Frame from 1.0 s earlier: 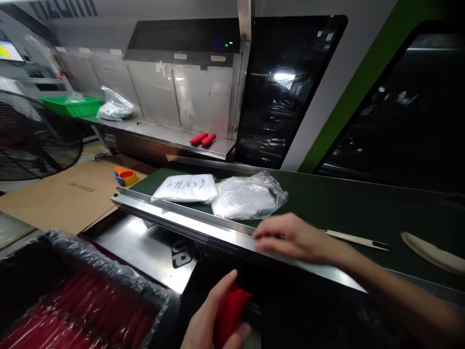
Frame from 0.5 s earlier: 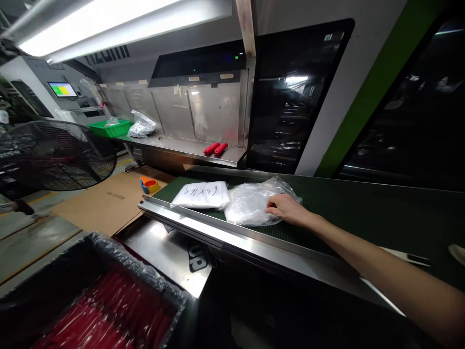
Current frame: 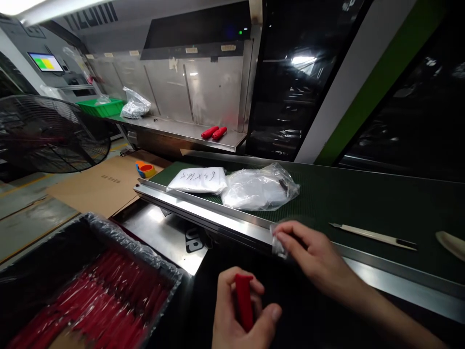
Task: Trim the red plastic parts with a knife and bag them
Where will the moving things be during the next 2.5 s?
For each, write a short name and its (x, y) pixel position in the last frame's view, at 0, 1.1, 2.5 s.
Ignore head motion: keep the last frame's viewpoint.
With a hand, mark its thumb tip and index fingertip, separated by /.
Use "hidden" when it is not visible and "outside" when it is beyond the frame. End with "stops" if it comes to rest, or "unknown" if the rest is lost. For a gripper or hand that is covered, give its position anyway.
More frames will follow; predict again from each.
red plastic handle part: (244, 301) (247, 311) (244, 327)
small clear plastic bag: (278, 242) (262, 311) (221, 296)
left hand: (273, 300)/(248, 280) (250, 325)/(245, 287) (225, 308)/(229, 315)
right hand: (277, 234)/(271, 238) (270, 308)/(261, 303) outside

